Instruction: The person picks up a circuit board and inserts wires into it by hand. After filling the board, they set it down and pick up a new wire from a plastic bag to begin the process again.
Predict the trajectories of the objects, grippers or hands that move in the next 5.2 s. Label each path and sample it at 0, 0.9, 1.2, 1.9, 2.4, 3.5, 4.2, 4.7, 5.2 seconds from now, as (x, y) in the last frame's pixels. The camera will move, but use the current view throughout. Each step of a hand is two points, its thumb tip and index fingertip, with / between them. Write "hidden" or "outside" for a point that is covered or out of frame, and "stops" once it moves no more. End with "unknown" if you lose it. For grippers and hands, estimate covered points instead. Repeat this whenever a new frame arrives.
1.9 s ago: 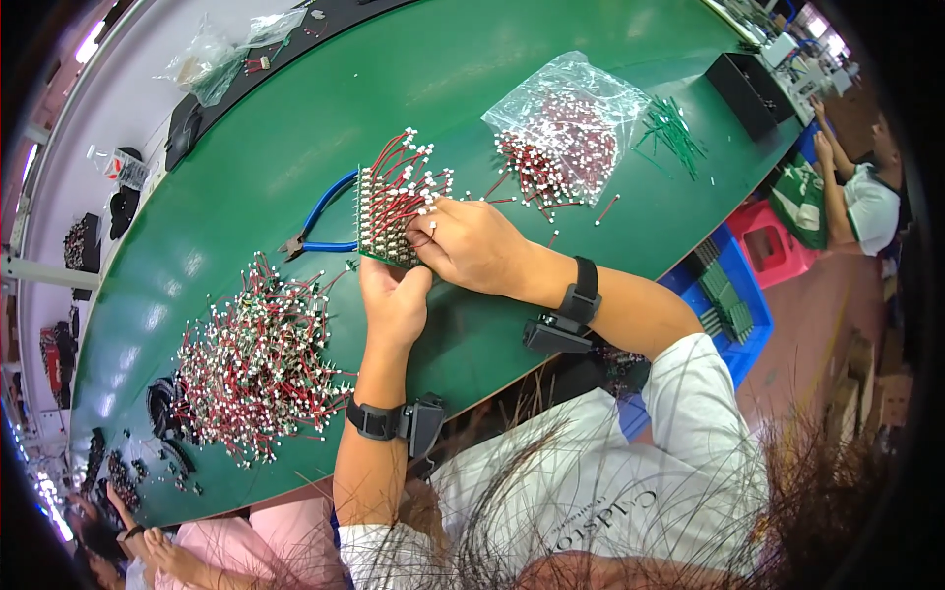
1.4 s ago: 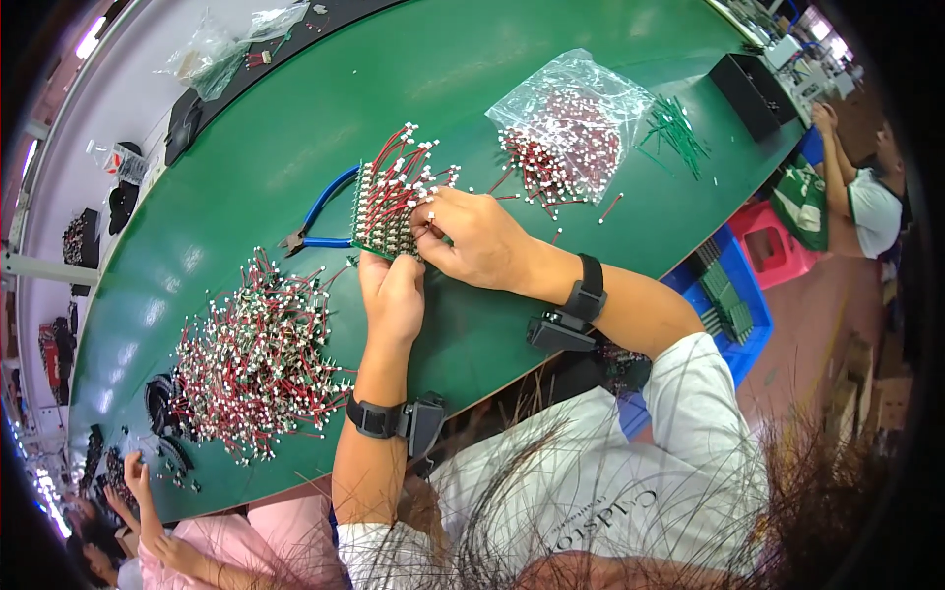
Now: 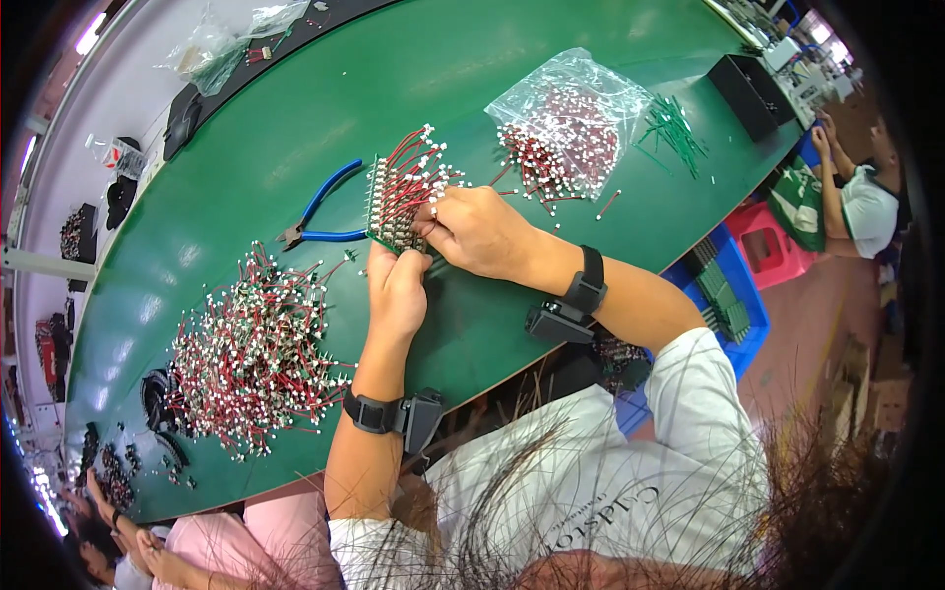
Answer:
green circuit board with red wires: (396, 208) (365, 202) (364, 204) (357, 203) (357, 202) (352, 206) (365, 211) (389, 206) (402, 202)
small bunch of red connector wires: hidden (497, 201) (497, 201) (485, 231) (490, 236) (445, 160) (458, 188) (447, 222) (447, 213)
left hand: (419, 256)/(419, 218) (388, 230)/(364, 196) (387, 231)/(359, 194) (379, 228)/(342, 192) (382, 228)/(344, 191) (375, 229)/(340, 196) (391, 238)/(352, 197) (425, 231)/(385, 194) (437, 237)/(380, 188)
right hand: (426, 230)/(427, 223) (531, 164)/(514, 148) (551, 192)/(504, 177) (516, 227)/(478, 222) (511, 231)/(509, 223) (440, 160)/(432, 177) (445, 199)/(435, 201) (433, 231)/(429, 228) (434, 229)/(431, 222)

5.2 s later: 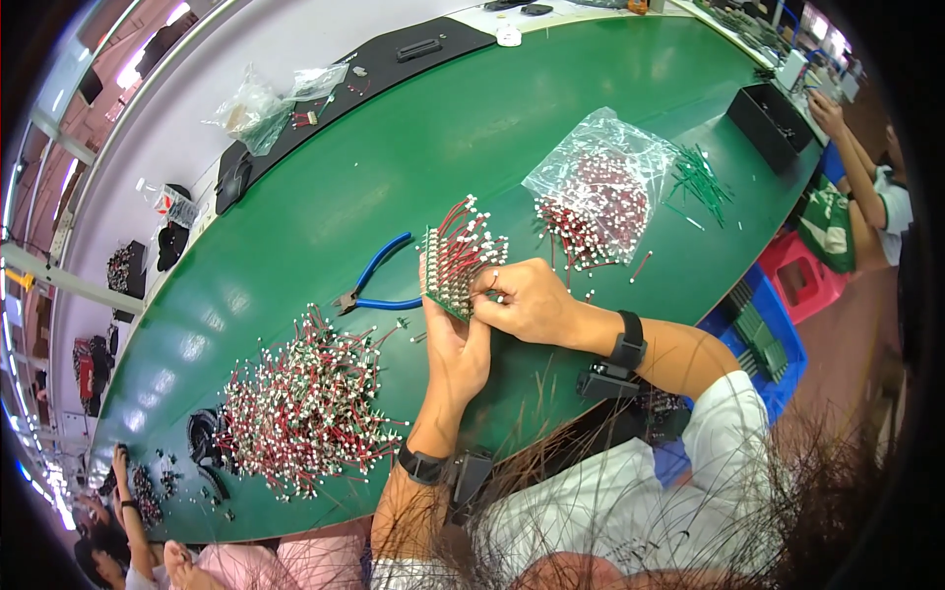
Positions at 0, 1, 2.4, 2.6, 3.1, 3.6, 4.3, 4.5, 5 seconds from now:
green circuit board with red wires: (450, 274) (457, 276) (415, 279) (418, 278) (431, 274) (455, 272) stops
left hand: (483, 306)/(430, 261) (487, 308)/(440, 259) (449, 303)/(422, 267) (447, 302)/(418, 270) (458, 309)/(430, 268) (475, 311)/(435, 261) stops

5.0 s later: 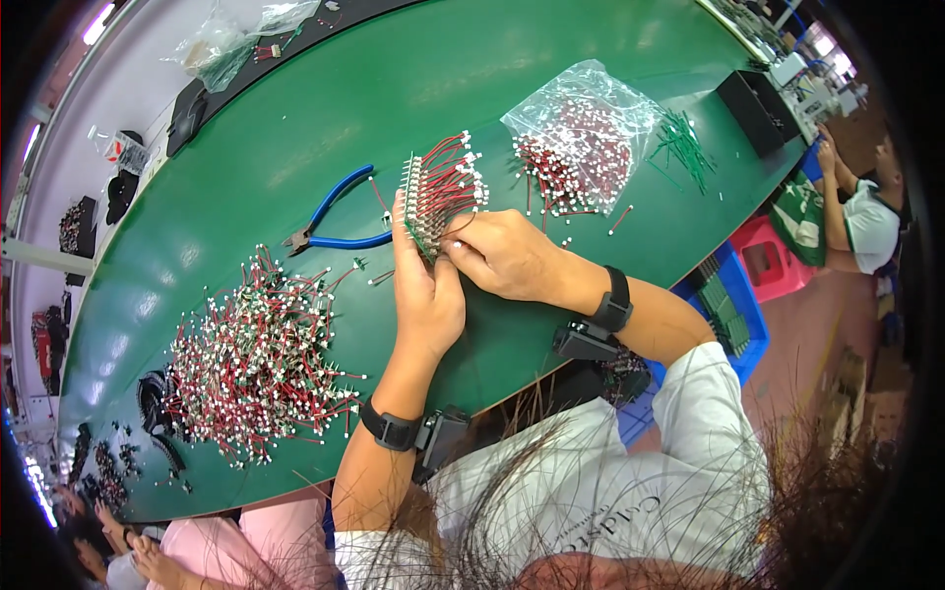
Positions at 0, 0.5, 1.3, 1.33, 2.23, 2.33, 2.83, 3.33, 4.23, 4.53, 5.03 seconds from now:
green circuit board with red wires: (424, 209) (429, 208) (433, 208) (431, 207) (371, 210) (372, 209) (369, 210) (366, 213) (422, 207) (425, 204) (431, 205)
left hand: (442, 248)/(405, 190) (440, 248)/(411, 191) (436, 257)/(418, 198) (436, 256)/(416, 198) (400, 243)/(371, 205) (400, 246)/(370, 205) (400, 243)/(368, 208) (396, 246)/(366, 209) (453, 247)/(400, 186) (446, 245)/(397, 189) (443, 249)/(415, 202)
right hand: (452, 248)/(451, 242) (455, 251)/(447, 242) (454, 249)/(446, 236) (453, 248)/(445, 235) (456, 245)/(455, 232) (456, 241)/(455, 228) (460, 233)/(458, 222) (454, 243)/(452, 229) (448, 252)/(451, 239) (448, 254)/(454, 240) (450, 251)/(459, 243)

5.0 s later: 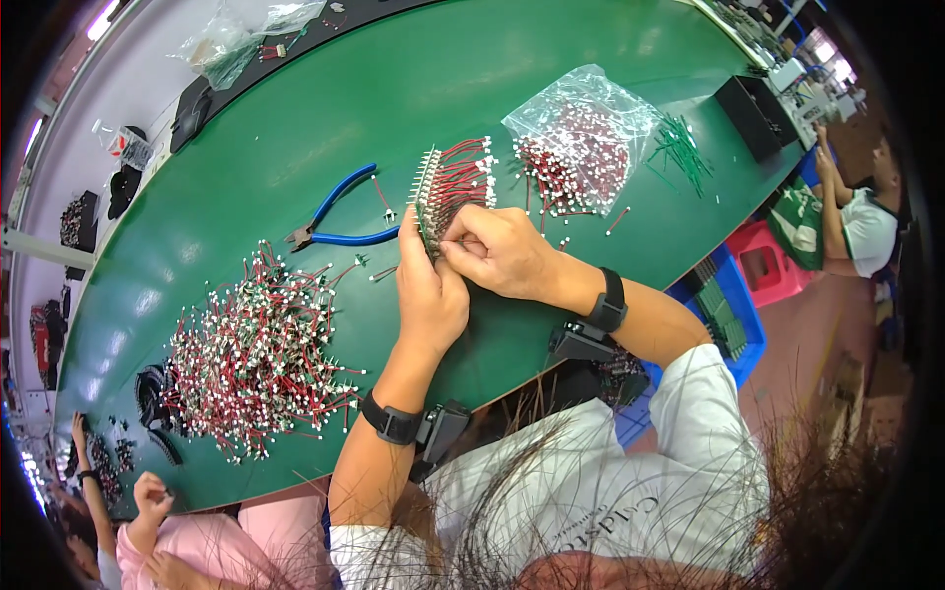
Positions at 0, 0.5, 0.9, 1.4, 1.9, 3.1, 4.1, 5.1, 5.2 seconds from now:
green circuit board with red wires: (433, 204) (430, 204) (391, 206) (384, 216) (387, 215) (377, 215) (379, 217) (370, 223) (367, 223)
small bunch of red connector wires: hidden hidden hidden hidden hidden (551, 160) (467, 155) (446, 182) (444, 182)
left hand: (444, 246)/(417, 200) (446, 243)/(426, 203) (417, 241)/(384, 203) (411, 243)/(376, 200) (406, 235)/(375, 203) (398, 238)/(362, 202) (400, 237)/(369, 207) (389, 237)/(360, 213) (387, 239)/(358, 215)
right hand: (451, 248)/(460, 240) (444, 244)/(454, 234) (501, 191)/(480, 172) (494, 202)/(476, 197) (575, 230)/(550, 212) (549, 164)/(543, 163) (462, 160)/(455, 161) (455, 181)/(460, 181) (454, 181)/(459, 182)

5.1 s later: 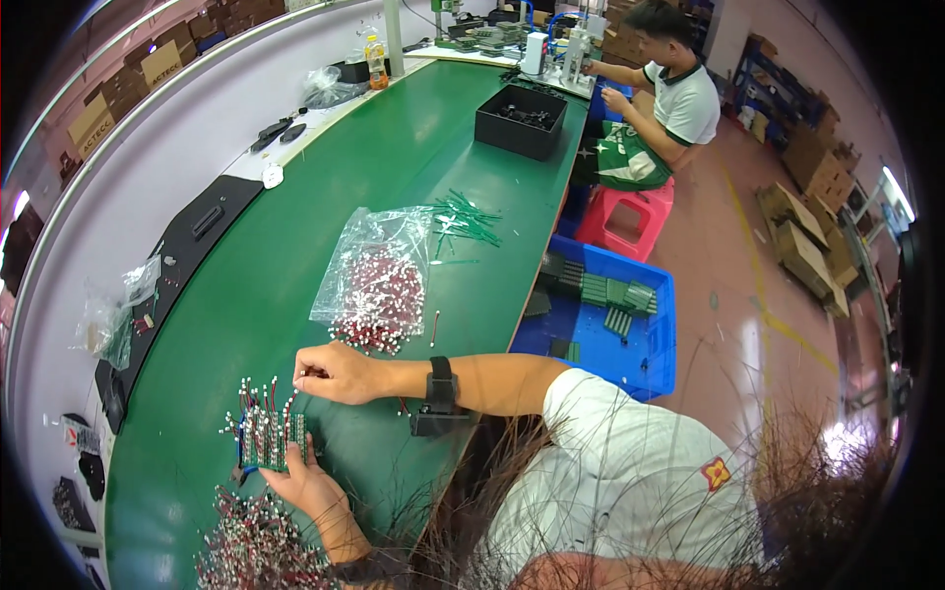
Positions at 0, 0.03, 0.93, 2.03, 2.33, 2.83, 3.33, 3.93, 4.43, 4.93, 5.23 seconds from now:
green circuit board with red wires: (273, 440) (272, 441) (275, 423) (278, 422) (281, 420) (280, 428) (281, 430) (283, 428) (294, 427) (283, 437) (281, 437)
small bunch of red connector wires: (297, 388) (295, 389) (317, 421) (309, 399) (312, 404) (311, 403) (320, 391) (318, 392) (326, 396) (318, 406) (318, 405)
left hand: (290, 443)/(264, 435) (290, 445)/(263, 437) (310, 431)/(275, 420) (293, 451)/(272, 428) (299, 446)/(272, 419) (310, 435)/(281, 422) (308, 431)/(284, 418) (310, 428)/(285, 417) (321, 432)/(293, 416) (314, 434)/(280, 418) (314, 433)/(279, 417)
right hand: (300, 385)/(307, 381) (300, 386)/(306, 382) (312, 428)/(309, 425) (308, 411)/(306, 406) (308, 418)/(307, 412) (317, 414)/(317, 411) (315, 401)/(314, 396) (318, 401)/(308, 394) (321, 413)/(310, 402) stops

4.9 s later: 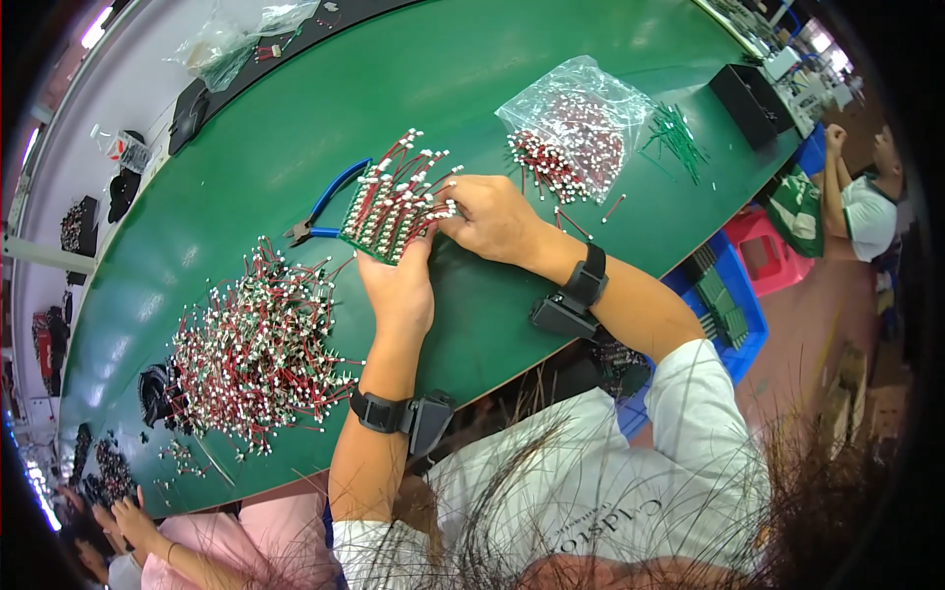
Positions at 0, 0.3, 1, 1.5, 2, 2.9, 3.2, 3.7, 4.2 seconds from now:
green circuit board with red wires: (384, 218) (383, 217) (391, 216) (386, 218) (383, 217) (363, 220) (340, 228) (380, 218) (393, 216)
small bunch of red connector wires: (447, 206) (448, 205) (449, 211) (447, 208) (450, 202) (453, 192) (448, 184) (438, 217) (448, 214)
left hand: (422, 234)/(393, 196) (426, 232)/(394, 194) (426, 231)/(395, 199) (422, 233)/(395, 197) (420, 235)/(393, 197) (402, 227)/(366, 201) (378, 229)/(343, 209) (415, 232)/(379, 202) (424, 233)/(395, 203)
right hand: (442, 216)/(448, 205) (443, 213)/(448, 203) (439, 221)/(438, 203) (446, 216)/(440, 204) (444, 208)/(440, 202) (444, 202)/(445, 181) (453, 191)/(451, 177) (437, 224)/(437, 210) (439, 222)/(437, 205)

